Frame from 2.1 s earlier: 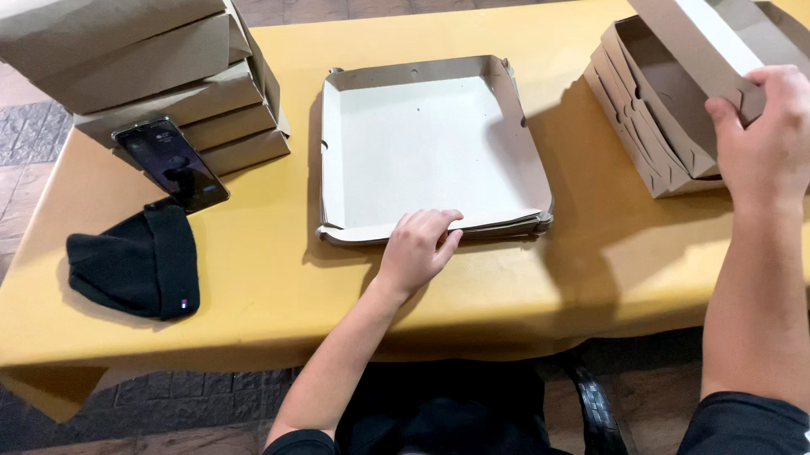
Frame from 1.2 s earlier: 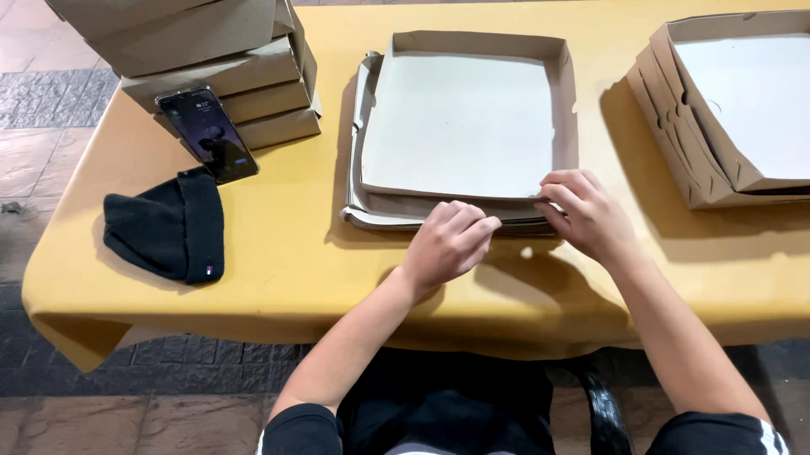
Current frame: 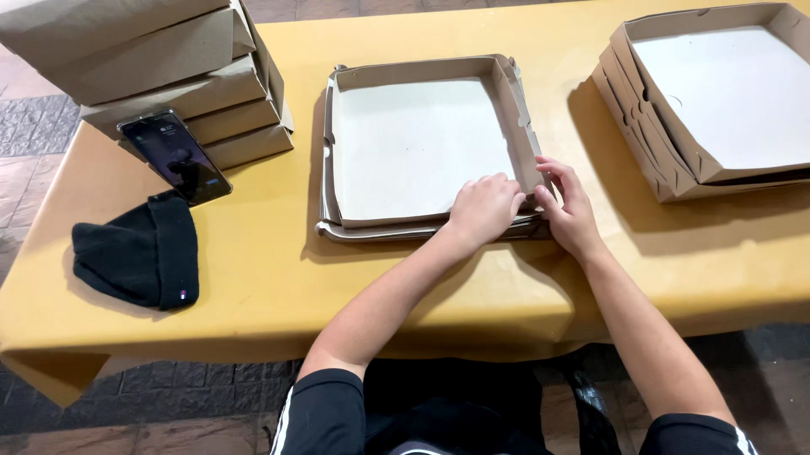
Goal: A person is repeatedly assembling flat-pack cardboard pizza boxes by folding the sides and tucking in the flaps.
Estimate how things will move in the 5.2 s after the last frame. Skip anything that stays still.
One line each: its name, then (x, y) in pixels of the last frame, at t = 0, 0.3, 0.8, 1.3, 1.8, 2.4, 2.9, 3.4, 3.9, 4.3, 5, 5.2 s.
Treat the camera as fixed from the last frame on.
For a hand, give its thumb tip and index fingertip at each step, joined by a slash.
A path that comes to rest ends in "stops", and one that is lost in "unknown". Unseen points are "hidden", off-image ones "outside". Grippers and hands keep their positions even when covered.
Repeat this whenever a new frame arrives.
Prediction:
white-lined cardboard pizza box tray: (427, 143) (427, 141) (424, 145) (417, 148) (420, 145) (418, 149) (422, 175) (421, 128) (422, 122) (423, 128) stops
left hand: (520, 195)/(512, 199) (500, 191)/(487, 186) (335, 176)/(332, 176) (335, 207)/(339, 199) (347, 205)/(341, 205) (306, 179)/(323, 176) (288, 183)/(321, 163) (290, 188)/(322, 186) (347, 211)/(362, 211) (404, 219)/(408, 221) (506, 201)/(515, 200) (513, 189)/(521, 187)
right hand: (534, 186)/(538, 166) (547, 183)/(542, 163) (437, 210)/(432, 192) (348, 228)/(348, 214) (348, 224)/(353, 217) (351, 237)/(346, 233) (425, 283)/(408, 294) (529, 198)/(526, 216) (548, 144)/(534, 123) (561, 114)/(562, 112) (521, 134)/(516, 114) (517, 140)/(516, 115)

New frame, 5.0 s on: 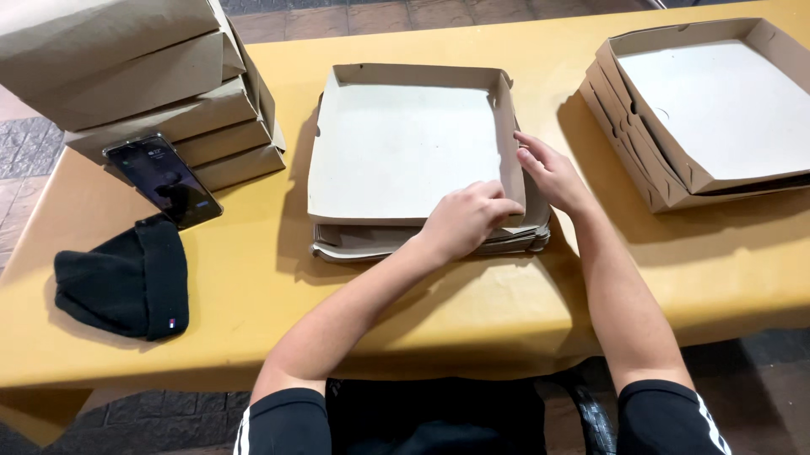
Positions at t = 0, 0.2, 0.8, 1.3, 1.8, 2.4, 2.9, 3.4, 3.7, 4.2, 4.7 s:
white-lined cardboard pizza box tray: (413, 147) (414, 144) (421, 142) (426, 140) (423, 142) (418, 156) (417, 157) (417, 162) (419, 165) stops
left hand: (506, 216)/(515, 215) (512, 204)/(520, 202) (516, 206)/(517, 206) (468, 198)/(466, 194) (320, 210)/(333, 217) (334, 217)/(329, 218) (334, 221)/(321, 215) (341, 253)/(337, 212) (341, 266)/(337, 205) (337, 260)/(342, 203) (386, 237)/(391, 202)
right hand: (518, 149)/(512, 129) (515, 155)/(512, 130) (518, 167)/(520, 134) (530, 173)/(529, 132) (527, 174)/(527, 134) (517, 180)/(514, 137) (520, 186)/(516, 148) (510, 216)/(512, 157) (523, 232)/(519, 165) (531, 231)/(520, 172) (639, 164)/(642, 154)

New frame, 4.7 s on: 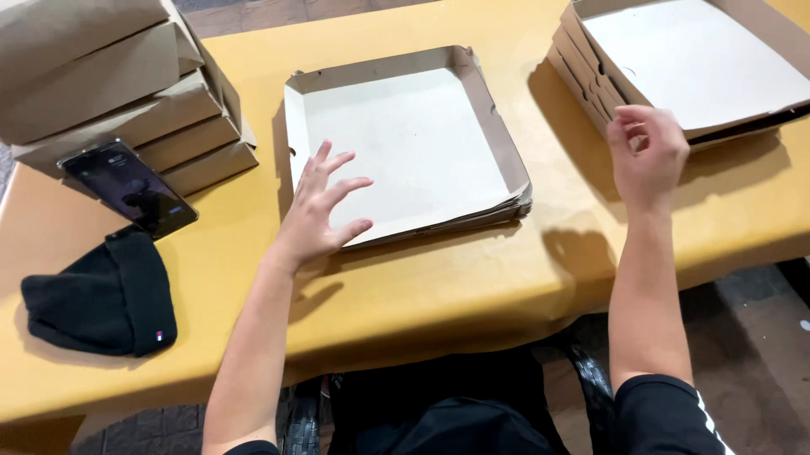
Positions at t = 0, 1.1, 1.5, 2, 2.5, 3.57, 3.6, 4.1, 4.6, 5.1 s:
white-lined cardboard pizza box tray: (694, 61) (693, 63) (663, 64) (644, 14) (402, 86) (392, 129) (391, 129) (398, 128) (401, 127) (393, 128)
stack of nested cardboard trays: (677, 82) (666, 91) (634, 96) (621, 98) stops
left hand: (370, 222)/(371, 186) (519, 208)/(530, 171) (509, 203)/(518, 167) (467, 174)/(474, 143) (459, 167)/(470, 141) (491, 183)/(486, 186) (491, 183)/(485, 186) (493, 178)/(485, 185) (490, 183)/(484, 186) (353, 167)/(354, 163)
right hand: (610, 123)/(613, 113) (626, 144)/(643, 143) (609, 146)/(626, 147) (615, 107)/(626, 107) (518, 137)/(517, 129) (502, 192)/(494, 165) (502, 191)/(494, 164) (504, 188)/(497, 155) (513, 183)/(503, 148) (477, 187)/(469, 161)

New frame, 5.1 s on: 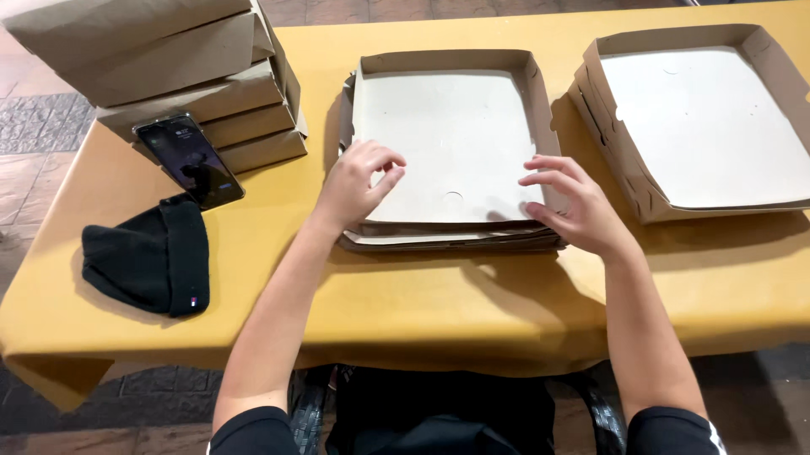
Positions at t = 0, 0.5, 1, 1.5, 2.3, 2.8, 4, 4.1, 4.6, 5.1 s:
white-lined cardboard pizza box tray: (449, 139) (452, 139) (451, 140) (447, 144) (446, 149) (446, 150) (442, 148) (433, 132) (445, 137) (448, 140)
left hand: (403, 172)/(405, 168) (351, 199)/(355, 198) (356, 205)/(357, 204) (356, 204)/(354, 206) (356, 207)/(354, 208) (355, 198)/(354, 199) (341, 200)/(339, 195) (351, 206)/(350, 201) (336, 187)/(363, 189) (356, 200)/(358, 201)
right hand: (524, 210)/(520, 183) (402, 234)/(396, 217) (388, 234)/(385, 222) (392, 231)/(384, 224) (394, 236)/(385, 229) (395, 235)/(388, 231) (519, 226)/(511, 225) (534, 199)/(528, 192) (549, 165)/(547, 148) (554, 153)/(548, 142)

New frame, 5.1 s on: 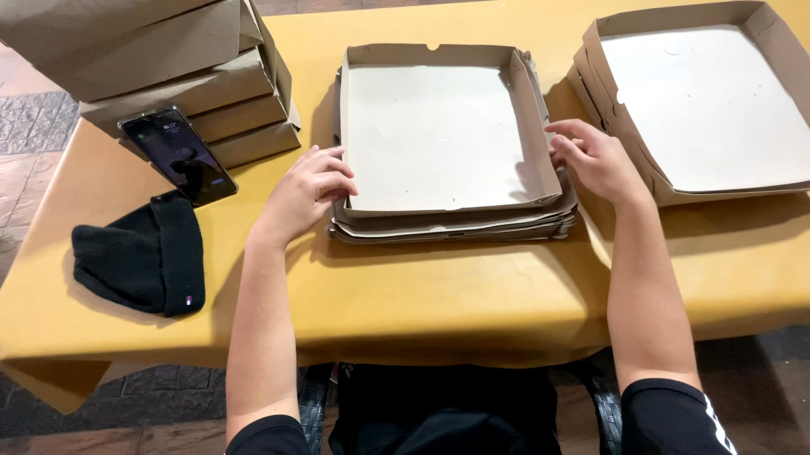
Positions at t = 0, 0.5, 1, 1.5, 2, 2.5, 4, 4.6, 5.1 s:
left hand: (351, 194)/(352, 196) (415, 221)/(413, 213) (492, 210)/(486, 205) (538, 191)/(529, 192) (529, 197)/(520, 200) (385, 178)/(388, 176) (360, 203)/(364, 201) (365, 207)/(353, 191) (390, 232)/(374, 185)
right hand: (553, 141)/(546, 130) (571, 126)/(573, 97) (547, 139)/(561, 97) (544, 146)/(547, 114) (554, 153)/(549, 114) (548, 160)/(542, 122) (366, 228)/(355, 221) (395, 220)/(385, 218) (504, 188)/(495, 167)

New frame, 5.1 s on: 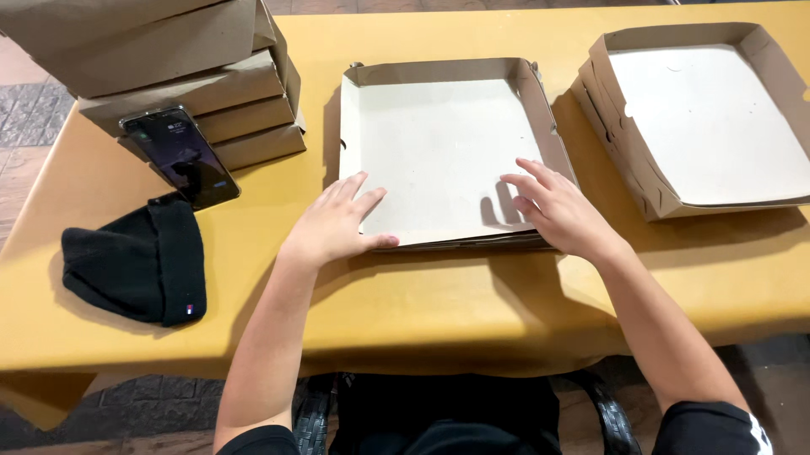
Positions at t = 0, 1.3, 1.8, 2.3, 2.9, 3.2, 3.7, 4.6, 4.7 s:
white-lined cardboard pizza box tray: (709, 119) (709, 119) (718, 124) (731, 119) (708, 109) (700, 114) (700, 107) (695, 102) (702, 96)
left hand: (400, 243)/(383, 195) (422, 257)/(424, 204) (423, 260)/(425, 204) (412, 242)/(415, 196) stops
right hand: (515, 202)/(505, 180) (655, 185)/(667, 176) (654, 203)/(667, 201) (668, 192)/(679, 189) (676, 189)/(684, 192) (668, 195)/(663, 198) (692, 193)/(684, 196) (680, 167)/(672, 173) (692, 153)/(687, 162)

